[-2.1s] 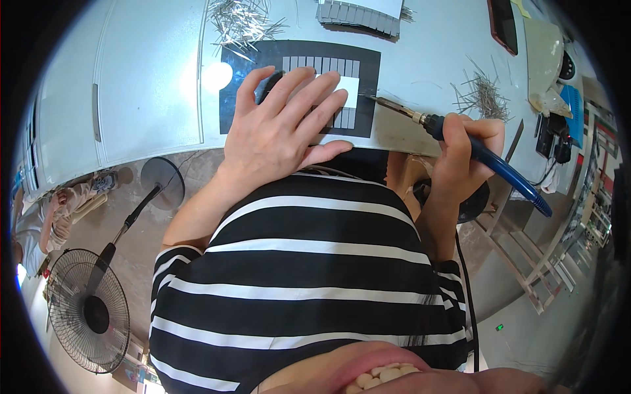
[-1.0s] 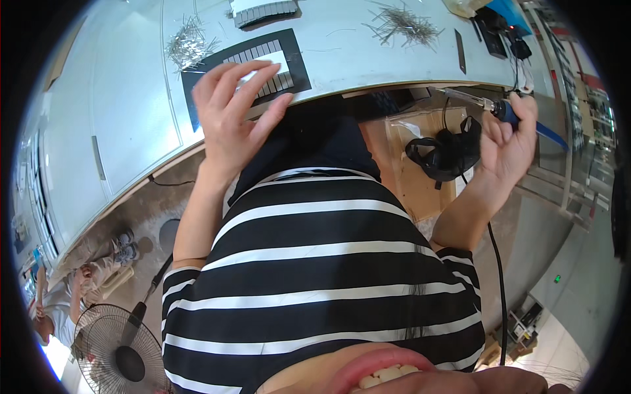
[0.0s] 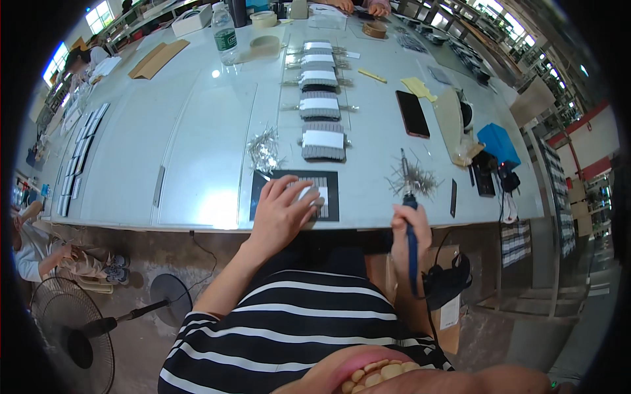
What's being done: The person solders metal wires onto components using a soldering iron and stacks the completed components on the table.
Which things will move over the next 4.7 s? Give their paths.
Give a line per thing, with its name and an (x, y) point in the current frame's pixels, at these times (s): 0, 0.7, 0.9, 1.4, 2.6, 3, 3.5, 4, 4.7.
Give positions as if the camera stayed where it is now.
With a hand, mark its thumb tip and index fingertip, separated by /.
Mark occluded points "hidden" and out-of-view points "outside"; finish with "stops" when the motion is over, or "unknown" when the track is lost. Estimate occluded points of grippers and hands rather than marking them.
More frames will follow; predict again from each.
blue-handled soldering iron: (410, 206) (386, 187) (389, 191) (382, 189) (372, 190) (372, 190) (371, 190) (370, 193) (364, 200)
left hand: (311, 209)/(316, 194) (314, 223)/(324, 206) (312, 224)/(320, 209) (312, 221)/(318, 207) (312, 224)/(318, 208) (313, 221)/(323, 206) (311, 223)/(328, 206) (311, 226)/(330, 210) (312, 231)/(325, 211)
right hand: (393, 219)/(396, 206) (355, 200)/(370, 188) (356, 206)/(371, 192) (349, 205)/(364, 189) (345, 207)/(355, 191) (344, 207)/(354, 191) (343, 207)/(353, 191) (343, 210)/(353, 195) (343, 213)/(352, 198)

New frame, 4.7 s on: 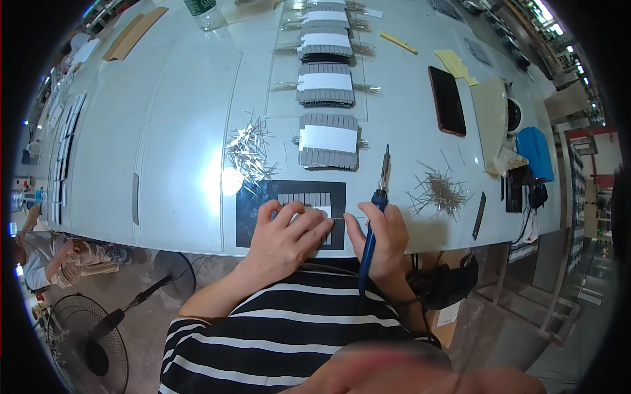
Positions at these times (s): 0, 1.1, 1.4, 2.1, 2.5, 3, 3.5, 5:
blue-handled soldering iron: (378, 207) (426, 228) (424, 226) (404, 223) (403, 224) (396, 230) (426, 223) (362, 226)
left hand: (312, 238)/(329, 219) (319, 233)/(335, 217) (320, 233)/(336, 217) (321, 235)/(336, 218) (321, 235)/(334, 218) (320, 232)/(330, 219) (322, 235)/(331, 222) (286, 245)/(275, 217)
right hand: (351, 217)/(362, 206) (427, 220)/(432, 221) (425, 208)/(430, 215) (405, 208)/(414, 217) (399, 209)/(412, 217) (385, 216)/(402, 223) (430, 207)/(430, 210) (359, 206)/(376, 215)

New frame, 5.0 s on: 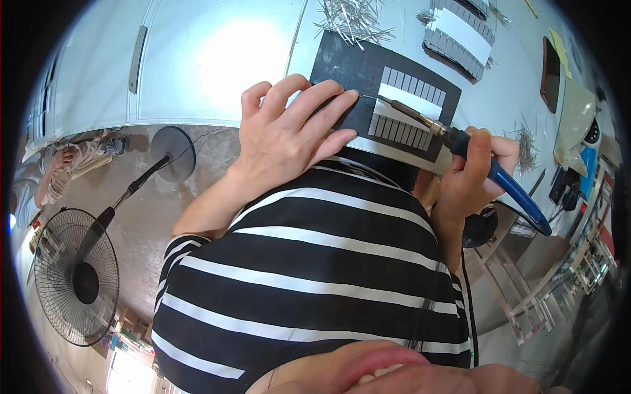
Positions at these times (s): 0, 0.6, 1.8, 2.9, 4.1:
blue-handled soldering iron: (465, 148) (454, 142) (446, 143) (491, 150) (443, 138)
left hand: (351, 133)/(349, 94) (354, 131)/(353, 95) (354, 134)/(351, 93) (346, 123)/(336, 82) (338, 119)/(337, 102)
right hand: (474, 126)/(482, 143) (461, 128)/(470, 141) (445, 128)/(464, 139) (502, 136)/(505, 148) (440, 120)/(458, 135)

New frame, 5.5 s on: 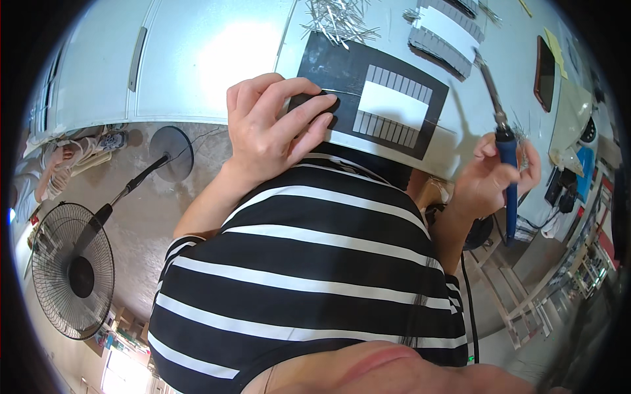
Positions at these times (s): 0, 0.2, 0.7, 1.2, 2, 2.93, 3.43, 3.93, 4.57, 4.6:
blue-handled soldering iron: (507, 151) (495, 161) (481, 124) (509, 155) (498, 159) (504, 155) (496, 107) (476, 110) stops
gray slatted component with white band: (392, 105) (392, 105) (390, 105) (423, 96) outside outside hidden hidden hidden hidden
gray slatted component with white band: (447, 34) (447, 34) (447, 34) (447, 34) (447, 34) (445, 33) (388, 90) (386, 97) stops
thin metal wire: (440, 126) (440, 126) (428, 125) (453, 68) (474, 4) (493, 15) hidden hidden hidden hidden
thin metal wire: hidden hidden hidden hidden hidden hidden (462, 107) (428, 110) stops
left hand: (324, 115)/(328, 101) (341, 121)/(349, 102) (372, 137)/(395, 105) (385, 80)/(432, 78) outside (417, 40)/(454, 34) (370, 105)/(405, 90) (381, 119)/(397, 104) (383, 120)/(399, 108) (383, 120)/(399, 108)
right hand: (514, 174)/(526, 141) (466, 148)/(477, 142) (440, 113)/(458, 112) (485, 138)/(497, 141) (475, 148)/(487, 147) (480, 140)/(491, 140) (456, 104)/(481, 95) (437, 112)/(461, 96) (426, 112)/(456, 96) (425, 111)/(455, 96)

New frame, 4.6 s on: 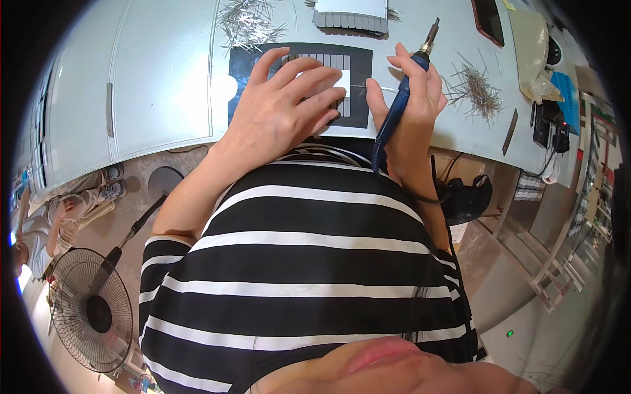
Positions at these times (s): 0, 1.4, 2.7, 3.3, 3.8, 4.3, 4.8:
blue-handled soldering iron: (415, 69) hidden (439, 114) (437, 103) (441, 100) (437, 107) (460, 109)

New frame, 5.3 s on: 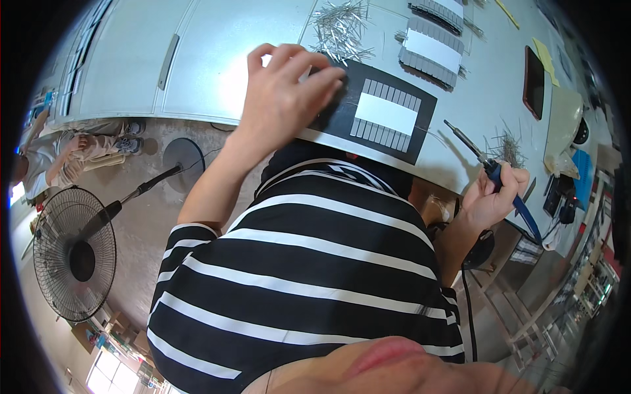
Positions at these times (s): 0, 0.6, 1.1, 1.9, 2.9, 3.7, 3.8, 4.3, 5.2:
blue-handled soldering iron: (496, 174) (485, 168) (465, 151) (449, 132) (430, 126) stops
left hand: (334, 87)/(342, 77) (338, 127)/(344, 100) (331, 129)/(334, 94) (344, 143)/(344, 105) (349, 142)/(344, 105) stops
right hand: (507, 165)/(504, 179) (493, 154)/(491, 169) (474, 138)/(474, 153) (453, 119)/(454, 133) (429, 110)/(442, 125) stops

